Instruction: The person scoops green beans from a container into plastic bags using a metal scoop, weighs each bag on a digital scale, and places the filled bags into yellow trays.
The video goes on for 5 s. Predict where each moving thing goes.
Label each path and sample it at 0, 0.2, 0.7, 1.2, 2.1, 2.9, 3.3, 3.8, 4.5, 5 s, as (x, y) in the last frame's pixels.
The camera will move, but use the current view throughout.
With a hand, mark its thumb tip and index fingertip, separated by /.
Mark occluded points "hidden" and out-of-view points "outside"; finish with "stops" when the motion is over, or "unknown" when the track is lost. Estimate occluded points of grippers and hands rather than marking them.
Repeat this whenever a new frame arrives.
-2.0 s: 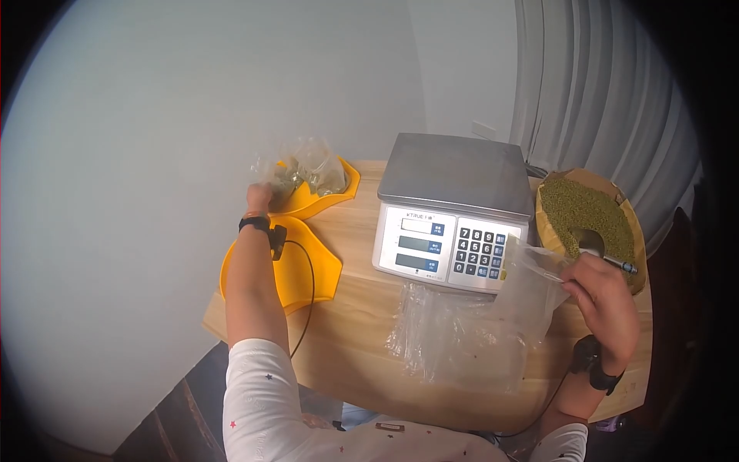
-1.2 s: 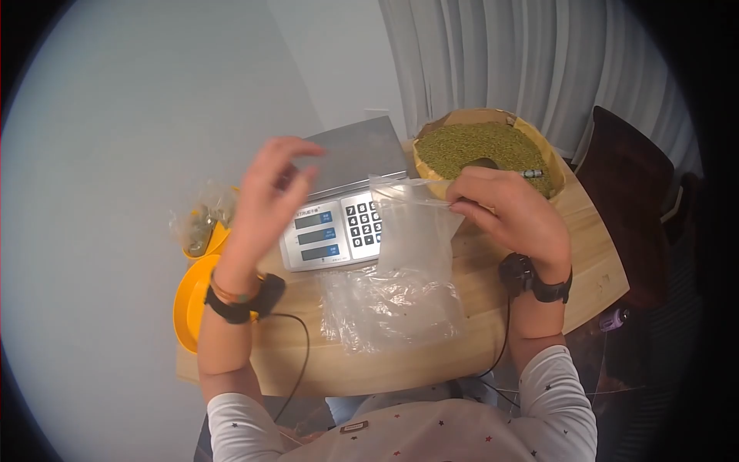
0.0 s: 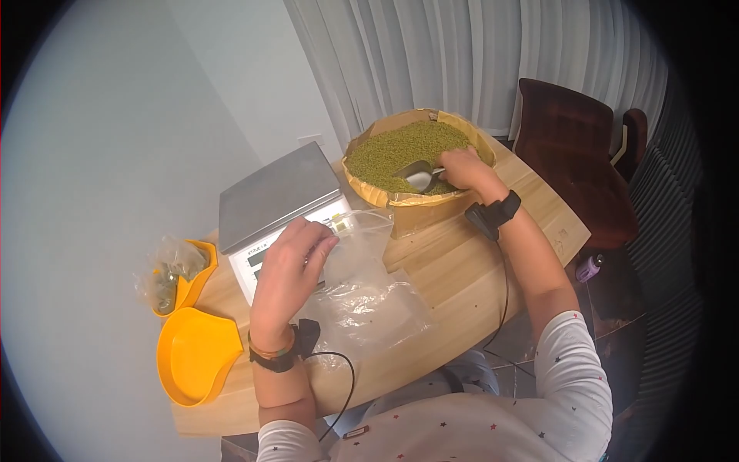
metal scoop: (420, 177) (417, 175) (424, 155) (413, 172) (401, 211) (443, 171) (437, 157) (409, 189) (376, 224) (420, 171)
clear plastic zip bag: (356, 256) (355, 259) (374, 280) (365, 281) (353, 298) (355, 291) (356, 291) (351, 292) stops
left hand: (332, 241)/(323, 240) (332, 241)/(322, 240) (362, 252)/(354, 249) (358, 243)/(352, 244) (354, 253)/(353, 250) (351, 254)/(346, 253) (348, 252)/(342, 248) (345, 255)/(345, 252) (339, 256)/(339, 252) (338, 254)/(338, 250)
right hand: (448, 177)/(444, 173) (439, 181)/(435, 173) (450, 163)/(451, 159) (449, 172)/(443, 159) (446, 184)/(432, 172) (468, 172)/(460, 163) (467, 166)/(465, 157) (450, 182)/(440, 172) (429, 200)/(410, 189) (450, 162)/(441, 156)

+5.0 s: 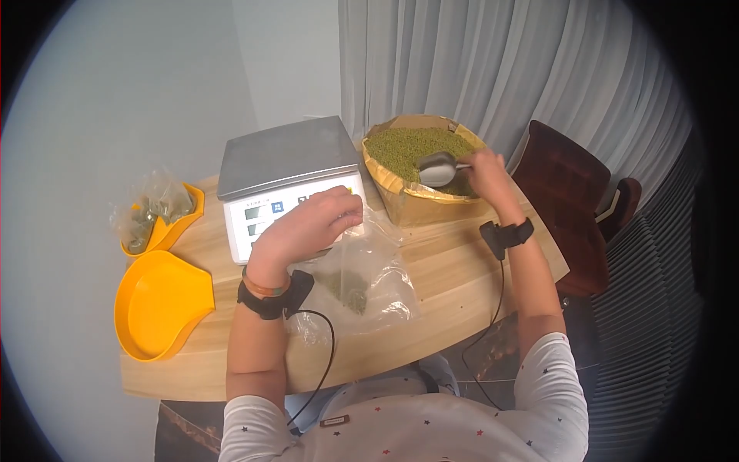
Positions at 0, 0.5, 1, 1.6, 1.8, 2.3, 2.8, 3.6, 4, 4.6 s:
metal scoop: (438, 170) (432, 166) (442, 158) (396, 217) (391, 221) (445, 158) (421, 176) (438, 155) (414, 189) (390, 222)
right hand: (466, 170)/(460, 162) (455, 178)/(453, 169) (471, 174)/(468, 165) (442, 209)/(429, 195) (442, 212)/(423, 198) (480, 166)/(475, 155) (445, 180)/(440, 172) (467, 172)/(465, 164) (459, 191)/(452, 180) (437, 210)/(425, 199)

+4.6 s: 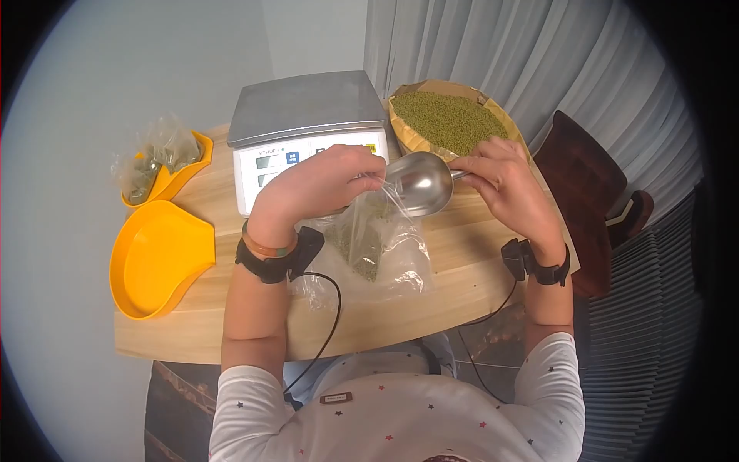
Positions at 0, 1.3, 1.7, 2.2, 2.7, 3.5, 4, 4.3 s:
metal scoop: (419, 185) (461, 127) (477, 128) (428, 176) (444, 159) (448, 141) (464, 130) (467, 129)
clear plastic zip bag: (369, 233) (384, 228) (380, 227) (373, 234) stops
right hand: (471, 179)/(459, 165) (484, 148)/(483, 139) (508, 150)/(506, 140) (476, 174)/(467, 162) (497, 163)/(487, 146) (477, 150)/(469, 141) (495, 148)/(491, 139) (503, 150)/(497, 140)

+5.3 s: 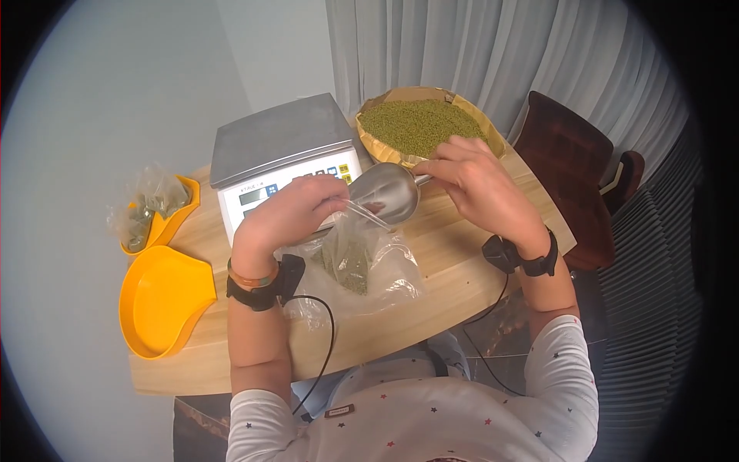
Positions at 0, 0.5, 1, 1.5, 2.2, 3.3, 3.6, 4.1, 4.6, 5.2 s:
metal scoop: (386, 194) (473, 125) (467, 152) (470, 152) stops
clear plastic zip bag: (351, 251) (350, 236) (301, 117) (262, 122) (255, 127) stops
clear plastic zip bag: hidden hidden hidden hidden (364, 271) (356, 285) (350, 284) (367, 268) (375, 251) (388, 241)
left hand: (342, 203)/(343, 201) (348, 190)/(341, 190) (272, 56)/(264, 62) (238, 82)/(234, 83) (330, 271)/(307, 267) (327, 293)/(315, 291) (320, 293)/(317, 288) (320, 276)/(313, 272) (333, 233)/(329, 229) (308, 164)/(293, 157)
right hand: (441, 180)/(424, 168) (515, 133)/(508, 122) (486, 156)/(479, 151) (465, 168)/(453, 147) (421, 193)/(406, 174) (341, 291)/(336, 281) (328, 286)/(325, 284) (387, 157)/(386, 152) (377, 187)/(366, 172) (404, 196)/(403, 189)

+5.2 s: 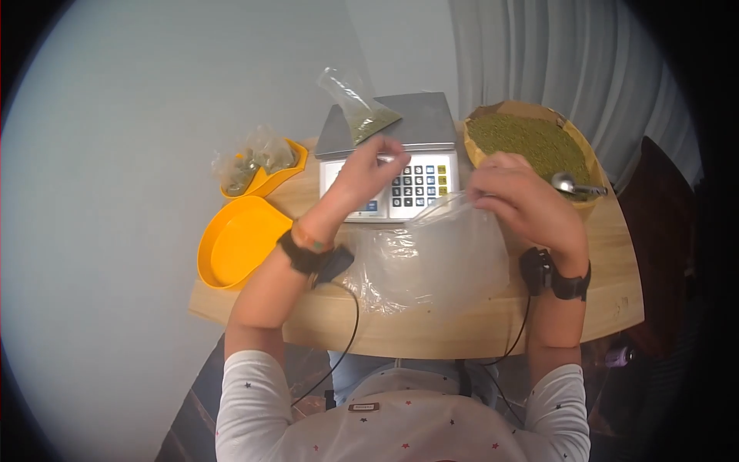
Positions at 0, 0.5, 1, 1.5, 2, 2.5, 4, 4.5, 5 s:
metal scoop: (566, 184) (566, 184) (566, 184) (566, 184) (566, 184) (566, 184) (578, 168) (571, 176) (568, 158)
clear plastic zip bag: (363, 111) (363, 109) (286, 107) (233, 162) stops
clear plastic zip bag: (455, 249) (464, 234) (458, 227) (449, 231) (448, 230) (454, 223) (451, 213) (452, 222) (453, 226)
left hand: (403, 157)/(392, 147) (367, 102)/(358, 110) (273, 97)/(286, 103) (221, 157)/(231, 158) (233, 170)/(237, 169) (253, 140)/(239, 123) (422, 183)/(427, 176) (432, 191)/(434, 183) (445, 199)/(443, 193)
right hand: (478, 209)/(479, 202) (487, 199)/(493, 189) (483, 200)/(485, 189) (477, 212)/(475, 199) (469, 211)/(468, 199) (472, 198)/(478, 190) (604, 173)/(603, 171) (590, 186)/(594, 182) (590, 178)/(592, 184)

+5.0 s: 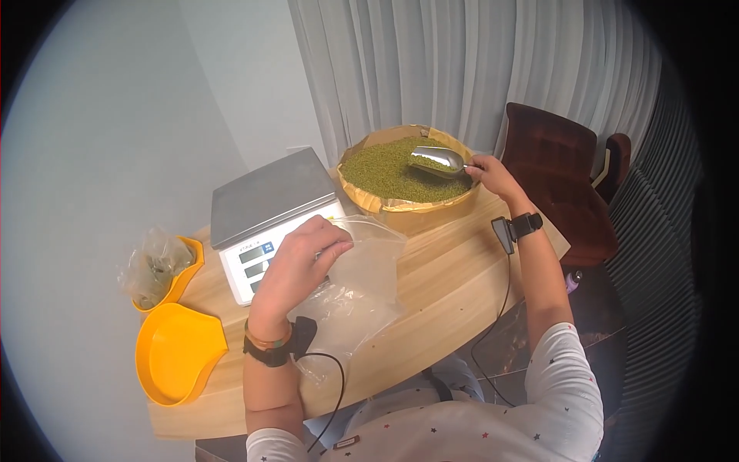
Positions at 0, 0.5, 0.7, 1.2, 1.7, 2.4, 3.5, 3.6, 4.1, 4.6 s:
metal scoop: (440, 162) (407, 180) (392, 200) (394, 188) (446, 172) (443, 162) (380, 214) (380, 214) (448, 156) (444, 177)
right hand: (466, 169)/(469, 173) (446, 171)/(445, 170) (435, 182)/(432, 173) (444, 171)/(439, 162) (469, 161)/(466, 157) (468, 171)/(468, 173) (428, 197)/(420, 181) (429, 195)/(422, 181) (475, 153)/(472, 146) (465, 176)/(463, 170)

